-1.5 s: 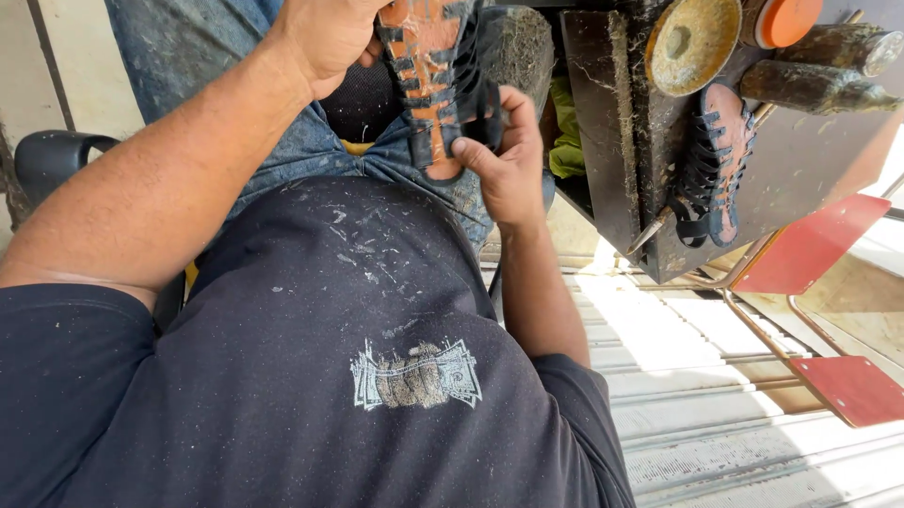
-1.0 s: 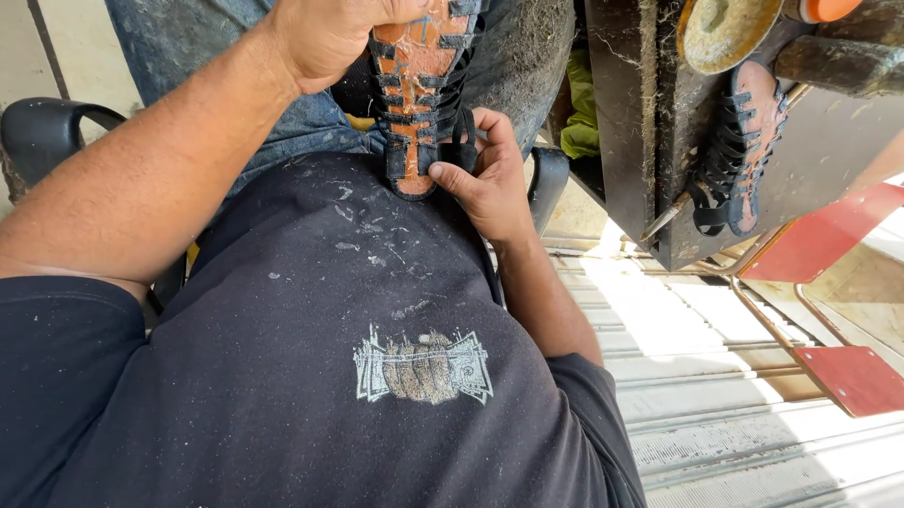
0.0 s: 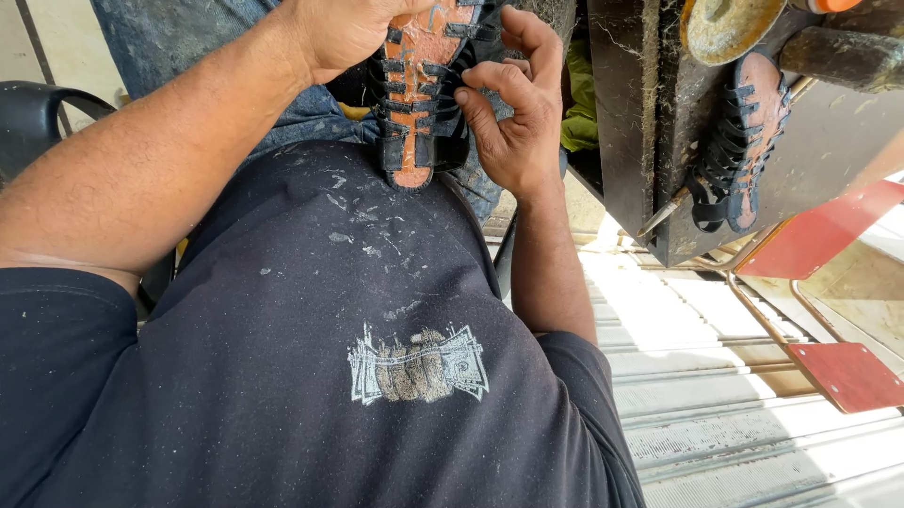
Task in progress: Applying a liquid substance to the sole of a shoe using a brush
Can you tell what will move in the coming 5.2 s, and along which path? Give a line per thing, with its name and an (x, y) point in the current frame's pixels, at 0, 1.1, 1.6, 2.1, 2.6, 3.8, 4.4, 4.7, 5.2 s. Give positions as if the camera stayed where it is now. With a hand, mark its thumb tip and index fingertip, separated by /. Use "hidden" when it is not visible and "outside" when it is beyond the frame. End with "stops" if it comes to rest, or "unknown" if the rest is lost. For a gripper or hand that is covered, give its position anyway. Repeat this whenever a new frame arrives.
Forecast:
left hand: (436, 2)/(390, 15) (438, 1)/(399, 14) (438, 4)/(401, 19) (440, 0)/(407, 16) outside/(409, 17) outside/(419, 21) (436, 8)/(414, 32) stops
right hand: (461, 85)/(466, 79) (466, 89)/(472, 65) (466, 90)/(472, 71) (461, 88)/(466, 69) (460, 87)/(465, 69) (464, 84)/(468, 71) (458, 108)/(502, 47) (456, 108)/(494, 70) (448, 106)/(444, 100)

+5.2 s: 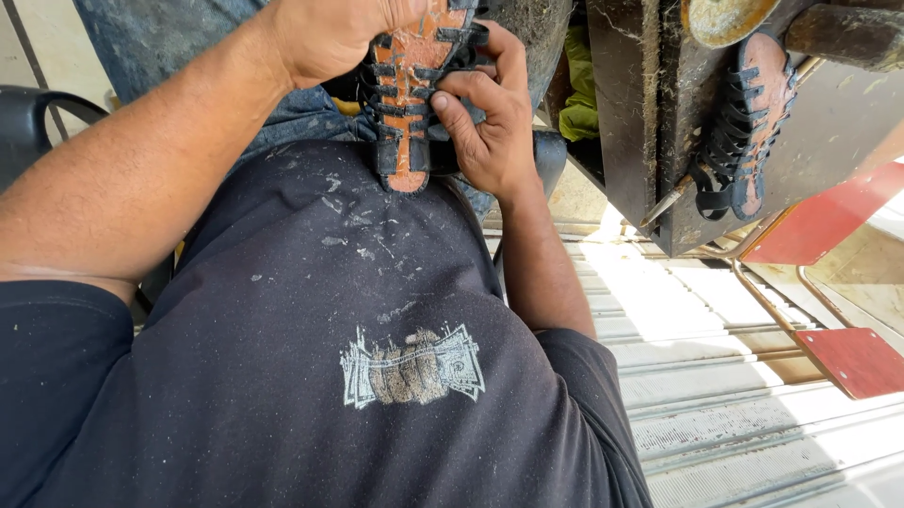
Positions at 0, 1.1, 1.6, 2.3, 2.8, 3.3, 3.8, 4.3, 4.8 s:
left hand: (425, 1)/(407, 25) outside/(434, 13) outside/(400, 11) outside/(403, 15) outside outside outside (440, 52)/(439, 24) (423, 71)/(429, 26)
right hand: (440, 99)/(436, 93) (469, 81)/(505, 53) (456, 83)/(474, 95) (457, 91)/(479, 113) (460, 75)/(482, 95) (458, 72)/(478, 82) (462, 69)/(488, 78) (464, 64)/(481, 83) (451, 106)/(503, 29)

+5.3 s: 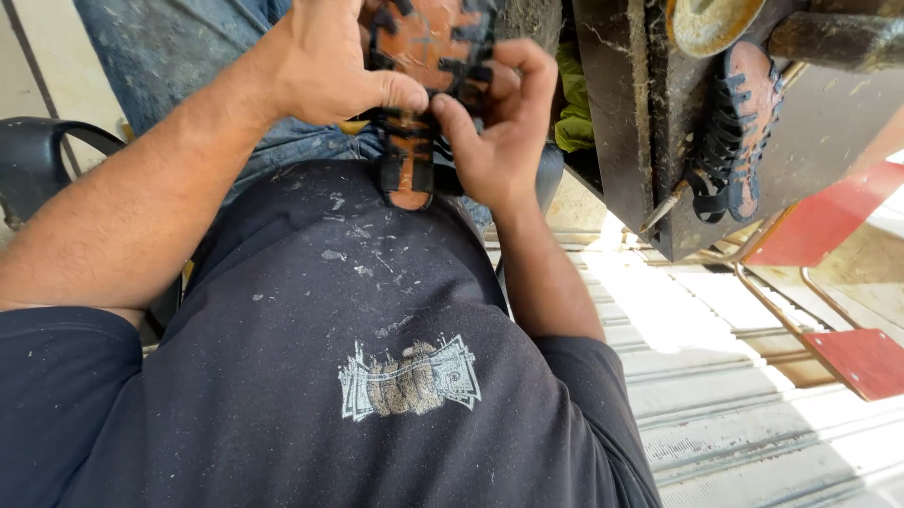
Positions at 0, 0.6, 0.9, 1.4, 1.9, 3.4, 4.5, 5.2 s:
black strappy sandal with orange sole: (421, 82) (418, 48) (410, 37) outside outside (416, 92) (361, 86) (424, 55)
black strappy sandal with brownish sole: (736, 131) (736, 131) (736, 131) (736, 131) (736, 131) (736, 131) (757, 152) (777, 200)
left hand: (420, 97)/(401, 28) (369, 30)/outside (334, 14)/outside (398, 3)/outside outside (472, 34)/(434, 48) (324, 92)/(368, 78) (405, 27)/(472, 3)
right hand: (442, 97)/(496, 59) (490, 113)/(509, 61) (465, 163)/(456, 75) outside outside (428, 89)/(466, 7) (745, 168)/(778, 168) (752, 253)/(778, 258)

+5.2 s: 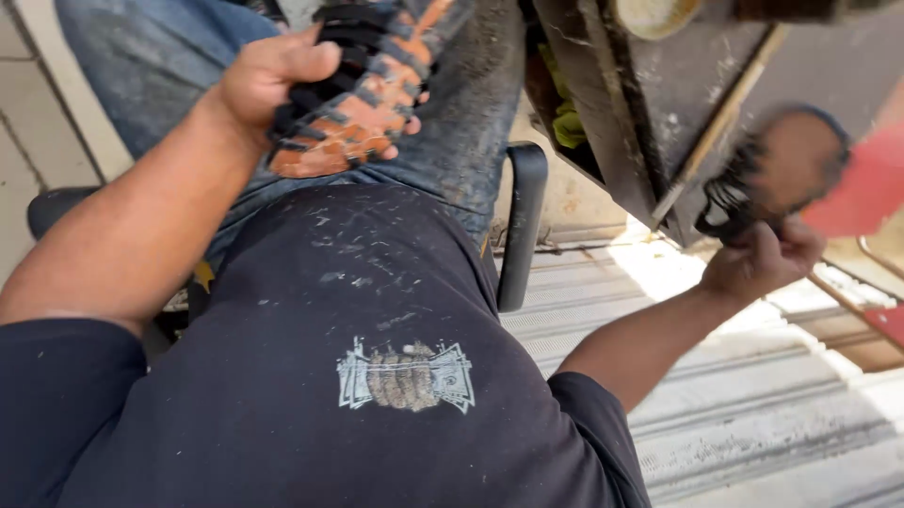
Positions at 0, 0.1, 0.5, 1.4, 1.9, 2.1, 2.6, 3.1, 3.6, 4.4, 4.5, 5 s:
black strappy sandal with orange sole: (360, 87) (362, 80) (374, 64) (352, 63) (342, 75) (343, 73) (347, 64) (381, 66) (379, 64) (387, 82) (381, 73) (378, 68)
black strappy sandal with brownish sole: (774, 169) (802, 191) (782, 137) (768, 142) stops
long wooden-handled brush: (732, 106) (732, 106) (732, 106) (817, 217) (836, 57) outside (857, 47) (514, 206) (494, 206) (504, 215) (514, 190) (481, 214)
left hand: (328, 67)/(402, 33) (344, 47)/(390, 19) (353, 44)/(375, 10) (337, 36)/(355, 10) (318, 57)/(336, 34) (320, 56)/(337, 32) (322, 40)/(340, 7) (368, 54)/(381, 7) (369, 58)/(375, 4) (373, 78)/(377, 20) (375, 77)/(377, 16) (374, 61)/(365, 12)
right hand: (755, 228)/(782, 230) (765, 226)/(785, 232) (773, 181)/(781, 179) (755, 157)/(754, 147) (676, 4)/(695, 2) outside outside (431, 135)/(446, 133) (418, 127)/(431, 129) (430, 131)/(445, 137) (439, 103)/(455, 115) (419, 147)/(422, 167)

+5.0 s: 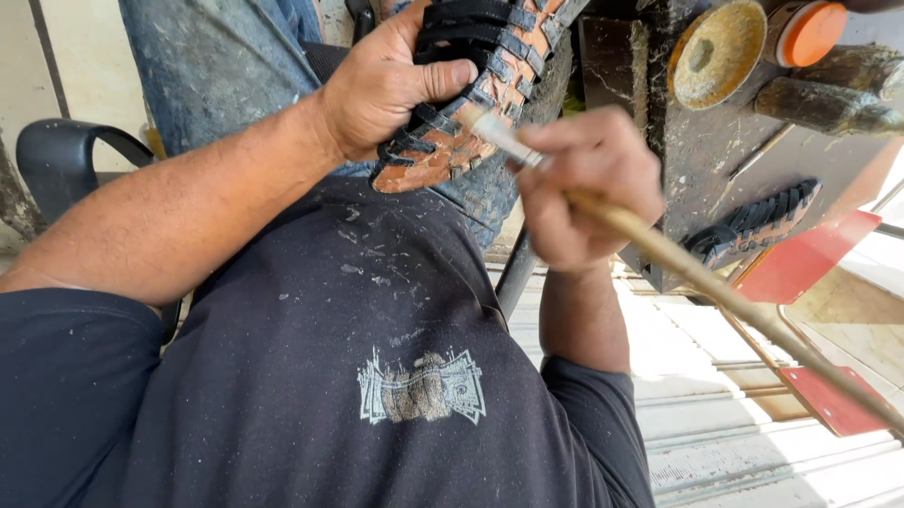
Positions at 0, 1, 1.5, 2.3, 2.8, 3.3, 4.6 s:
black strappy sandal with orange sole: (473, 82) (472, 77) (474, 74) (464, 66) (473, 56) (474, 73) (479, 115)
long wooden-handled brush: (685, 268) (677, 274) (682, 224) (594, 212) (598, 311) (740, 289) (855, 317)
left hand: (473, 76)/(476, 28) (475, 67)/(473, 22) (479, 43)/outside (457, 25)/outside (467, 8)/(441, 20) (476, 57)/(495, 13) (436, 108)/(491, 93)
right hand: (527, 173)/(528, 192) (507, 159)/(514, 169) (515, 146)/(533, 154) (516, 157)/(526, 178) (480, 176)/(493, 188) (585, 144)/(603, 166) (770, 187)/(785, 197)

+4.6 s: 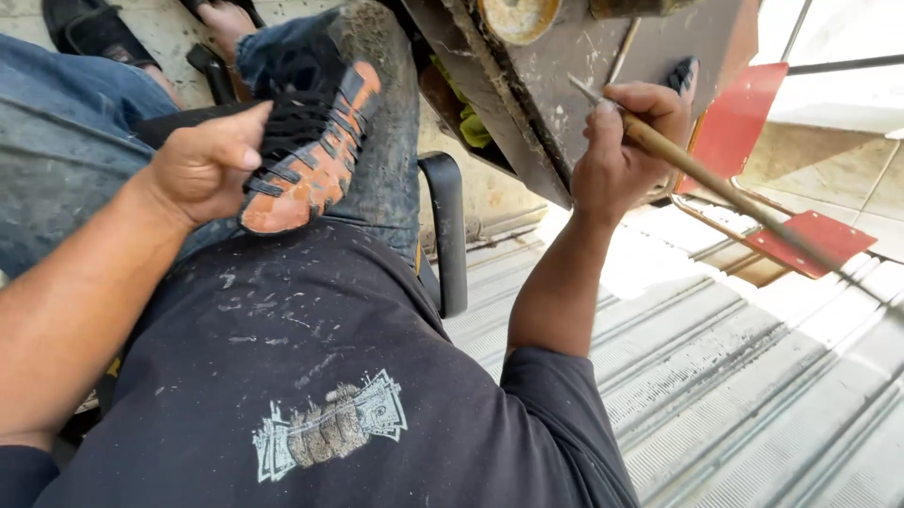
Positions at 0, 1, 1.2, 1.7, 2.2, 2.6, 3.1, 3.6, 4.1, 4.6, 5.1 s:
black strappy sandal with orange sole: (311, 141) (299, 122) (299, 115) (307, 91) (334, 63) (310, 131) (287, 144) (296, 141) (296, 143) (288, 149) (287, 152)
long wooden-handled brush: (727, 192) (496, 213) (504, 182) (526, 94) (496, 107) (520, 118) (513, 119) (470, 139) (475, 161) (431, 250) (471, 204)
left hand: (255, 155)/(317, 114) (292, 82)/(304, 96) (294, 71)/(304, 106) (269, 48)/(321, 74) (294, 80)/(301, 25) (273, 99)/(306, 52) (262, 138)/(293, 84) (285, 121)/(279, 122) (285, 121)/(277, 125) (265, 113)/(269, 114) (252, 124)/(288, 107)
right hand: (610, 98)/(623, 103) (327, 170)/(346, 177) (308, 164)/(319, 171) (383, 143)/(386, 132) (390, 101)/(398, 98) (402, 113)/(411, 107) (380, 109)/(394, 101) (328, 138)/(347, 132) (316, 150)/(332, 147) (308, 204)/(316, 214) (380, 217)/(396, 207)

